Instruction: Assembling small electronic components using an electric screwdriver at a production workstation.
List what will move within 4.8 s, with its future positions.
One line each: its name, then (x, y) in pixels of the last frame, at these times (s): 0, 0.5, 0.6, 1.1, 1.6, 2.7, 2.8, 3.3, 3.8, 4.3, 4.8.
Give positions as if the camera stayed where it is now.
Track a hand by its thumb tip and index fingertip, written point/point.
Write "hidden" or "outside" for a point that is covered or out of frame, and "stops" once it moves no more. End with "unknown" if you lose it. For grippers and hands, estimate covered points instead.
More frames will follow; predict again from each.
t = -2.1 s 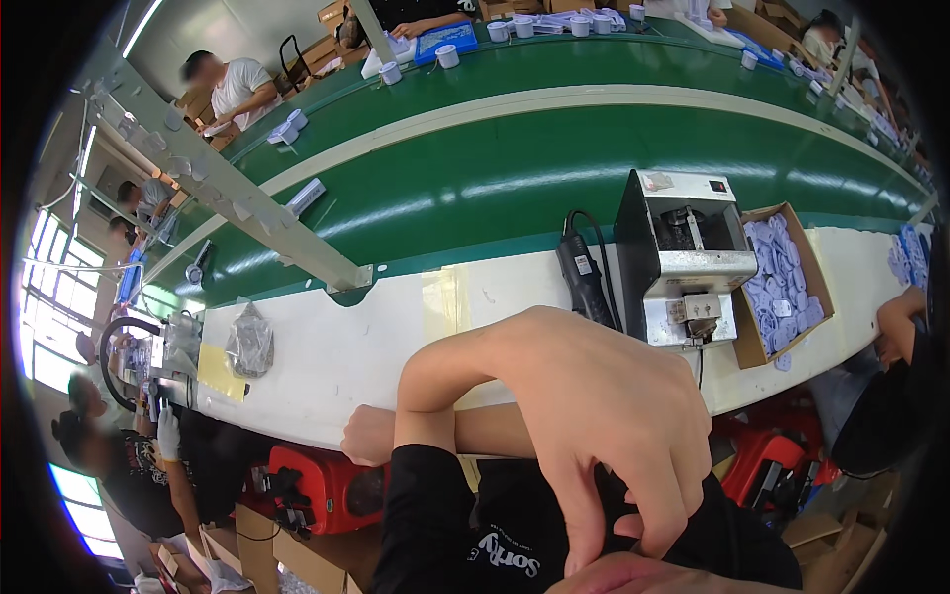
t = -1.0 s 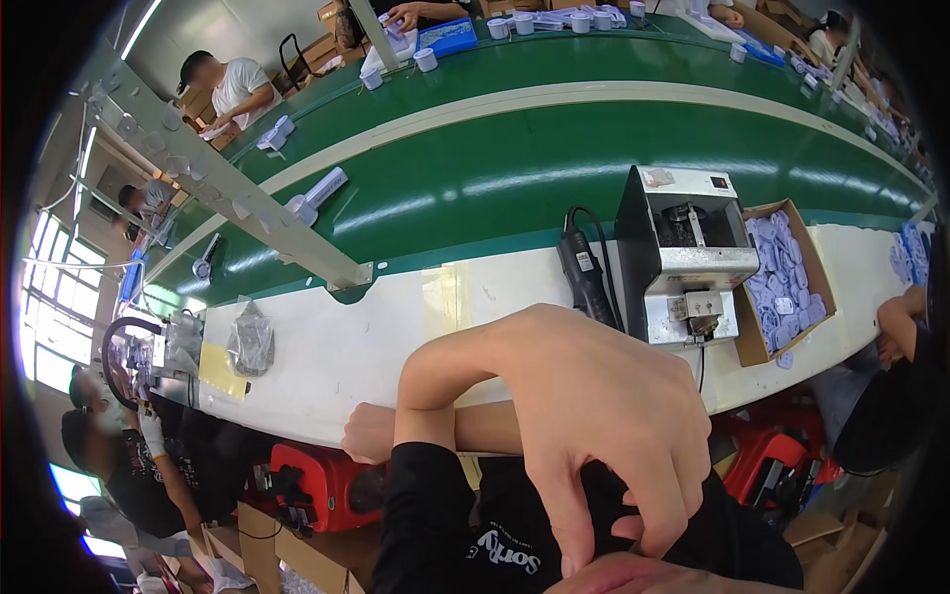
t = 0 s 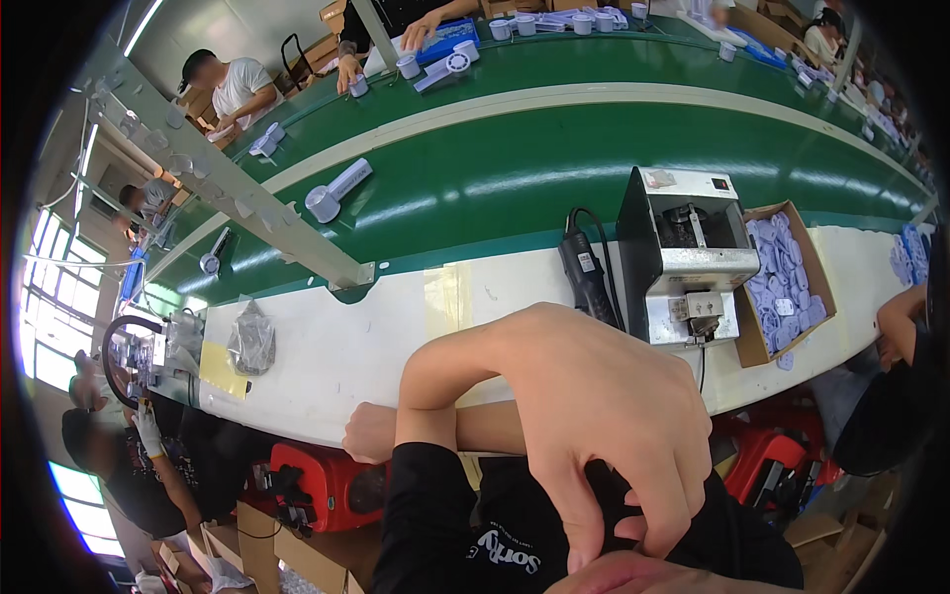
lavender handheld fan: (337, 192) (337, 192) (337, 192) (337, 192) (337, 192) (410, 178) (411, 180) (428, 187) (445, 192) (544, 400) (544, 430)
small lavender end cap: hidden hidden hidden hidden hidden hidden hidden hidden (806, 256) (554, 393) (548, 426)
left hand: (570, 573)/(626, 533) (566, 574)/(624, 534) (569, 573)/(627, 537) (587, 571)/(643, 544) (564, 121)/(572, 118) (431, 174)/(431, 149) (435, 178)/(438, 151) (456, 181)/(461, 151) (466, 164)/(449, 138) (587, 431)/(550, 348) (564, 477)/(559, 372)

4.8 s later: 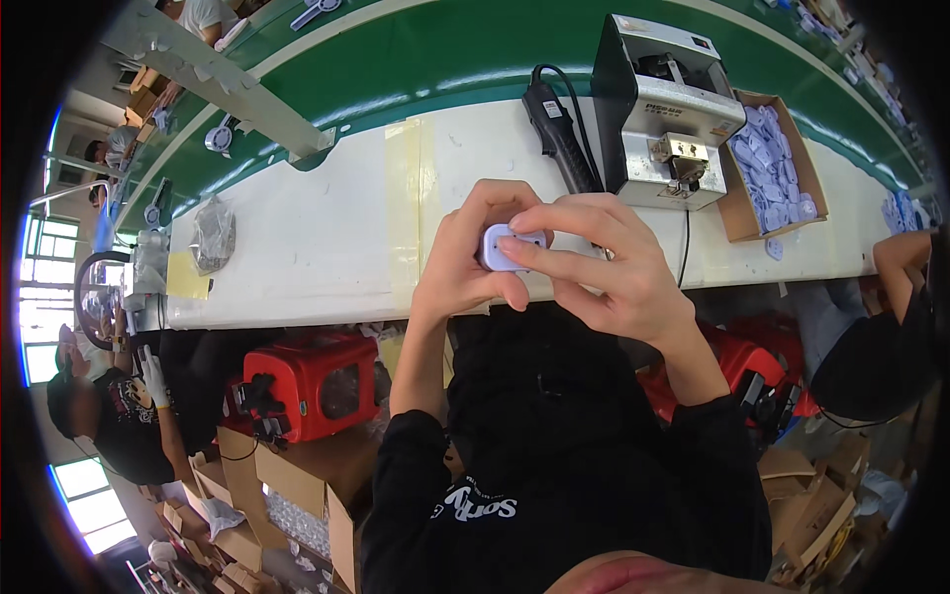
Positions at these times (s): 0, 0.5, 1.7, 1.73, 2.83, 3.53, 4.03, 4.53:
lavender handheld fan: (508, 249) (459, 249) (603, 206) (601, 205) (583, 192) stops
black electric screwdriver: (560, 138) (555, 137) (801, 119) (801, 120) (732, 38) (705, 29) (703, 36) (684, 35)
small lavender end cap: (514, 247) (430, 243) (600, 201) (598, 200) (608, 196) stops
left hand: (534, 305)/(525, 190) (434, 271)/(439, 207) (613, 224)/(604, 176) (617, 227)/(608, 179) (631, 218)/(617, 178) (637, 221)/(617, 173) (640, 223)/(619, 176) (639, 228)/(617, 180)
right hand: (560, 269)/(519, 244) (548, 196)/(577, 147) (816, 122)/(764, 92) (811, 121)/(760, 94) unknown

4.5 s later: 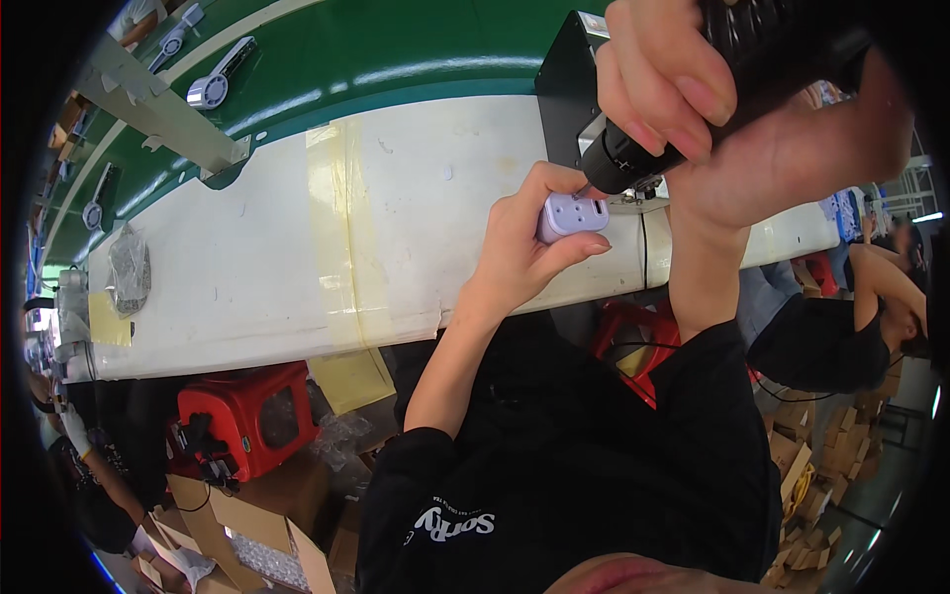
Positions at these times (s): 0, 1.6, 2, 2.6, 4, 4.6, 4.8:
lavender handheld fan: (566, 218) (575, 220) (576, 220) (576, 220) (572, 219) (583, 222) (584, 223)
black electric screwdriver: (735, 74) (738, 94) (739, 96) (742, 96) (783, 136) (780, 154) (804, 177)
left hand: (609, 248)/(580, 192) (619, 241)/(598, 185) unknown

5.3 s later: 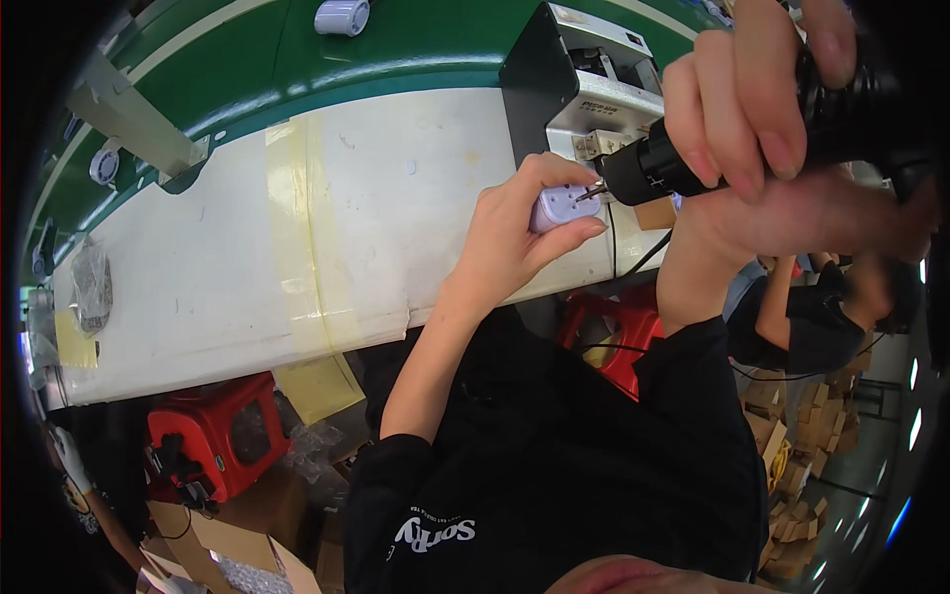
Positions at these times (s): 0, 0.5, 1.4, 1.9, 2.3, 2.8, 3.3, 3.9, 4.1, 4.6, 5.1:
lavender handheld fan: (558, 211) (553, 213) hidden hidden (554, 215) (588, 247) (570, 180) (504, 3) stops
lavender handheld fan: (343, 16) (343, 16) (343, 16) (343, 16) (343, 16) (343, 16) (343, 16) (343, 16) outside outside (541, 173)
black electric screwdriver: (764, 134) (757, 148) (745, 142) (751, 142) (788, 139) (826, 184) (739, 144) (664, 147) (667, 138) (648, 133) (786, 143)
small lavender end cap: (568, 203) (564, 204) hidden hidden (567, 207) (581, 245) (531, 209) hidden hidden hidden hidden
right hand: (853, 138)/(826, 8) (870, 193)/(811, 14) unknown

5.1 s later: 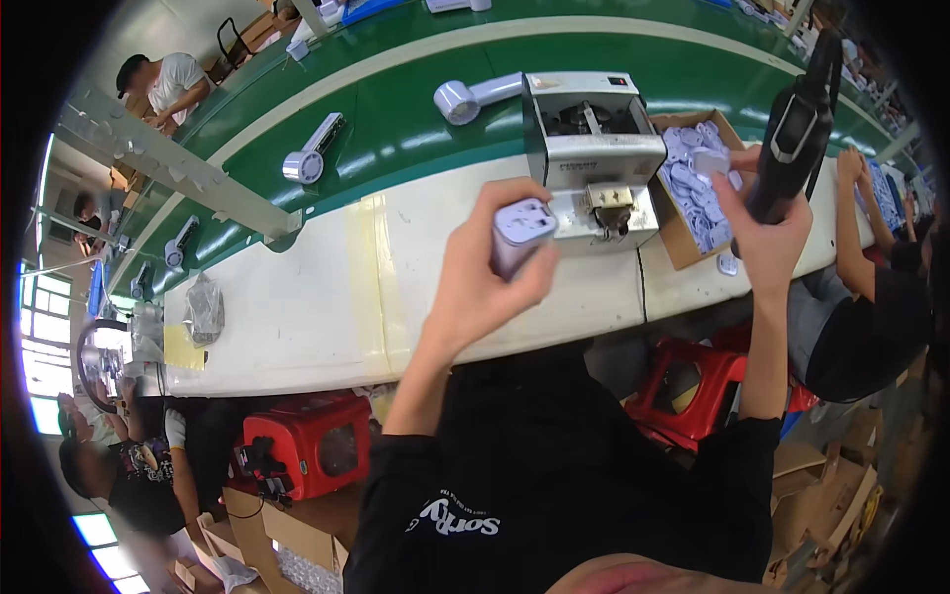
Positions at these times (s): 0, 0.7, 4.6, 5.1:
lavender handheld fan: (518, 238) (552, 281) (601, 264) (601, 267)
black electric screwdriver: (791, 141) (546, 356) hidden hidden
small lavender end cap: (710, 163) (539, 277) (568, 258) (566, 260)
left hand: (554, 247)/(533, 194) (577, 300)/(546, 240) (594, 289)/(572, 234) (592, 294)/(570, 236)
right hand: (714, 184)/(732, 157) (570, 311)/(562, 277) unknown

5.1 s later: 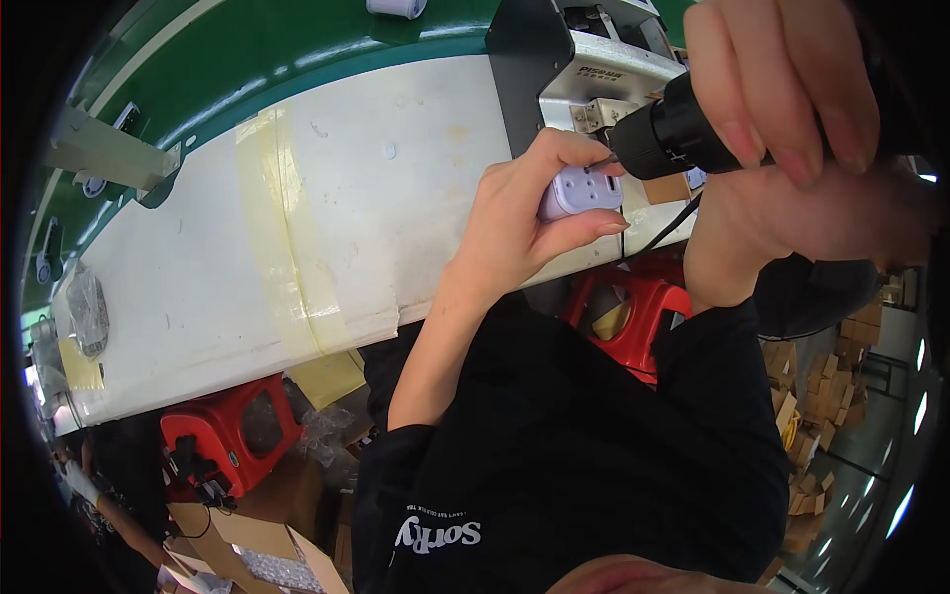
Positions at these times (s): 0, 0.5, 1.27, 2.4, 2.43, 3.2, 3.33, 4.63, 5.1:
lavender handheld fan: (574, 195) (562, 193) (567, 188) (568, 195) (568, 194) (568, 196) (566, 193) outside outside
lavender handheld fan: (395, 6) (395, 6) (395, 6) (395, 6) (395, 6) (395, 6) (395, 6) outside outside
black electric screwdriver: hidden (766, 100) hidden hidden hidden hidden hidden (661, 97) (799, 131)
small lavender end cap: (586, 189) (566, 188) (572, 181) (580, 187) (580, 187) (576, 189) (572, 185) hidden hidden
left hand: (623, 236)/(593, 159) (610, 221)/(580, 154) (608, 213)/(580, 156) (615, 219)/(589, 164) (615, 219)/(589, 164) (614, 229)/(589, 152) (608, 231)/(584, 158) outside outside

